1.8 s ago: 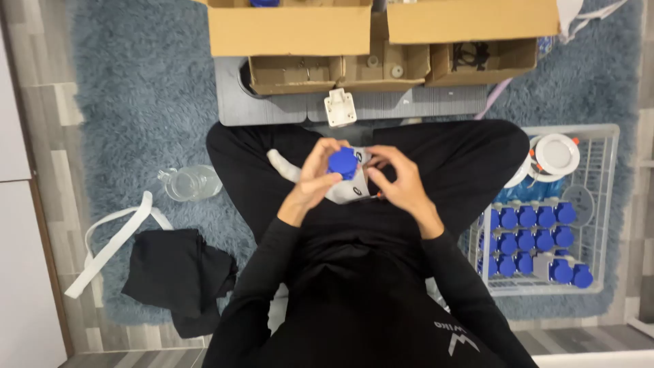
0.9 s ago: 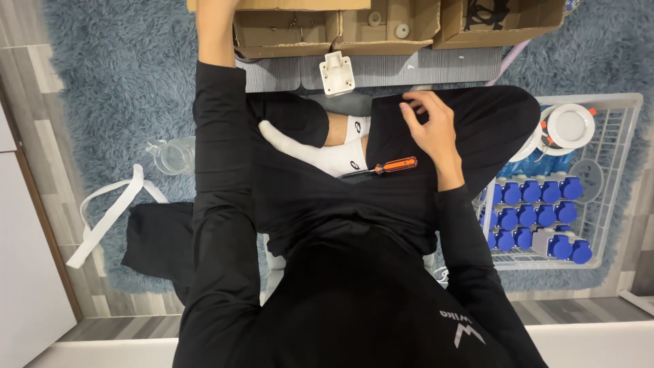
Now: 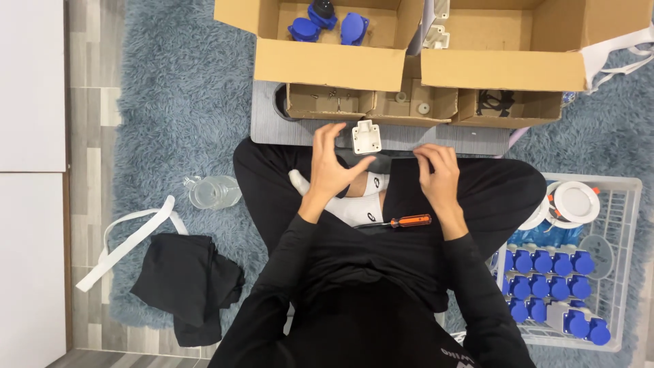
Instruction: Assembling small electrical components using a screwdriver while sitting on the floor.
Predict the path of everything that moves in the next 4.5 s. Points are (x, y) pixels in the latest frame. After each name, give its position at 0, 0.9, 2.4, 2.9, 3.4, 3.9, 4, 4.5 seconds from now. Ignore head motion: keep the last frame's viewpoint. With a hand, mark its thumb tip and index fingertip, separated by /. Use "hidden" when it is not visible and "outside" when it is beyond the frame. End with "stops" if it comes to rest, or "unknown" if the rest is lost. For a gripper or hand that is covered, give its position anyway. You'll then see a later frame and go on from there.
left hand: (373, 158)/(344, 123) (372, 161)/(359, 128) stops
right hand: (416, 152)/(413, 151) (364, 139)/(361, 138) (360, 135)/(356, 133) stops

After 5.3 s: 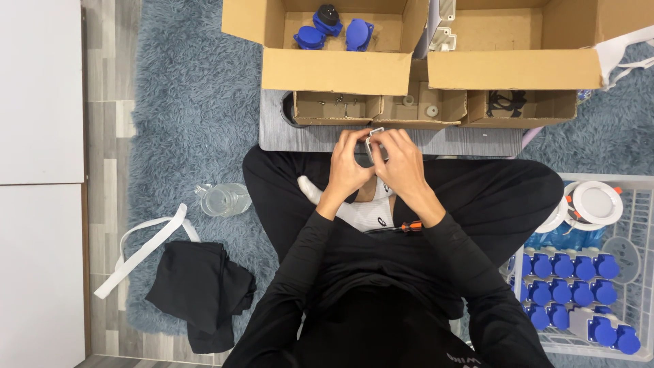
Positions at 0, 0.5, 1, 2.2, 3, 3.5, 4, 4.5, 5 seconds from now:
left hand: (385, 160)/(370, 130) (386, 161)/(371, 129) (386, 166)/(368, 137) (389, 168)/(379, 143) (389, 164)/(379, 136) (388, 162)/(379, 128) stops
right hand: (374, 142)/(371, 142) (374, 142)/(371, 140) (388, 144)/(386, 137) (402, 144)/(399, 138) (406, 141)/(402, 134) (386, 148)/(382, 149) (378, 152)/(375, 152) stops

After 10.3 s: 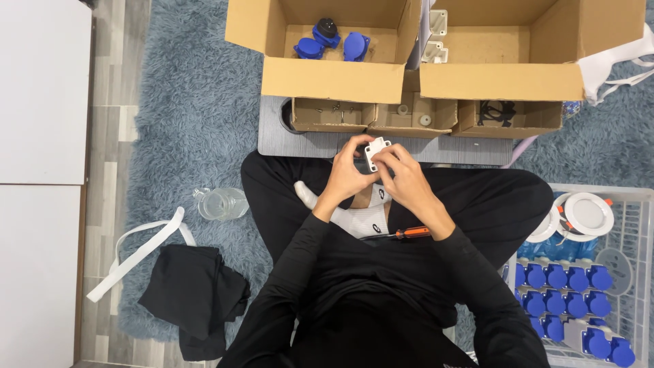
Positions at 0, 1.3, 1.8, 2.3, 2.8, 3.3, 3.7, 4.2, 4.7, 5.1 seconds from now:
white plastic socket housing: (377, 153) (378, 155) (380, 154) (372, 161) (369, 168) (380, 171) (377, 173) stops
left hand: (384, 174)/(374, 139) (385, 173)/(373, 139) (385, 173)/(373, 139) (378, 173)/(364, 135) (364, 167)/(363, 150) (371, 174)/(366, 141) (365, 168)/(375, 158) (371, 175)/(374, 152) (364, 166)/(371, 152) (377, 181)/(375, 158)
right hand: (378, 161)/(373, 162) (395, 156)/(391, 155) (396, 157)/(391, 155) (401, 152)/(396, 148) (396, 158)/(390, 151) (388, 182)/(393, 149) (383, 191)/(385, 157) (385, 188)/(387, 156) (385, 188)/(387, 157) (392, 178)/(390, 154)

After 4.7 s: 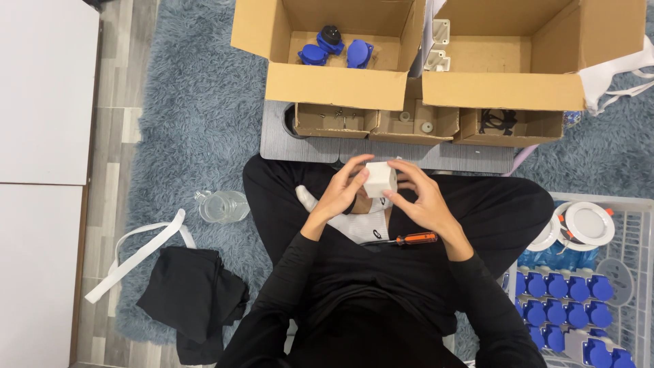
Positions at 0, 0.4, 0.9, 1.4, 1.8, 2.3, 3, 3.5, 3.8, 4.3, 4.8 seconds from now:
white plastic socket housing: (380, 179) (383, 181) (381, 177) (378, 180) (380, 180) (377, 183) (376, 181) (492, 33) (488, 25) (465, 31) (465, 31)
left hand: (366, 171)/(373, 157) (379, 186)/(377, 163) (374, 183)/(372, 154) (368, 176)/(376, 163) (372, 181)/(373, 157) (363, 172)/(372, 159) (370, 180)/(372, 157) (363, 180)/(375, 176) (366, 187)/(373, 185) (367, 191)/(370, 187) (376, 198)/(374, 190)
right hand: (386, 193)/(389, 162) (394, 183)/(392, 159) (388, 188)/(393, 155) (381, 198)/(386, 158) (384, 195)/(388, 162) (383, 195)/(385, 164) (383, 199)/(384, 165) (505, 42)/(525, 5) (488, 26)/(514, 4) (472, 26)/(497, 13) (637, 237)/(625, 233)

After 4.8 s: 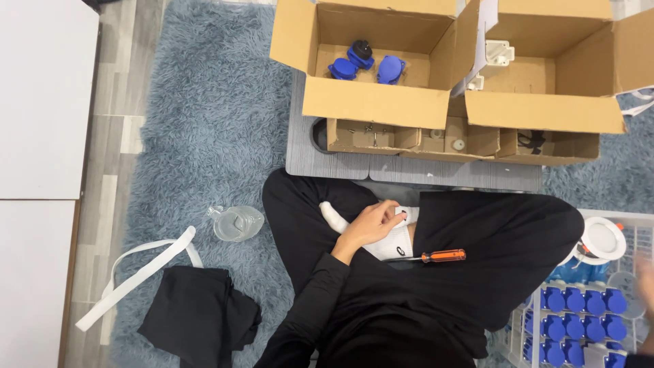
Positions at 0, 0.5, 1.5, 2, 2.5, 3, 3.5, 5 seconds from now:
white socket with blue cap: (605, 358) (618, 329) (645, 270) (418, 199) (408, 172) (409, 169) (407, 171) (410, 175)
left hand: (403, 217)/(397, 207) (401, 219)/(394, 208) (407, 215)/(407, 203) (426, 215)/(423, 181) (411, 186)/(408, 164) (407, 176)/(412, 160) (410, 174)/(403, 169) (412, 179)/(415, 169)
right hand: (640, 252)/(627, 247) (576, 333)/(614, 338) (618, 266)/outside (416, 212)/(427, 189) (435, 186)/(442, 173) (434, 183)/(438, 172) (438, 178)/(445, 168) (402, 185)/(419, 162)

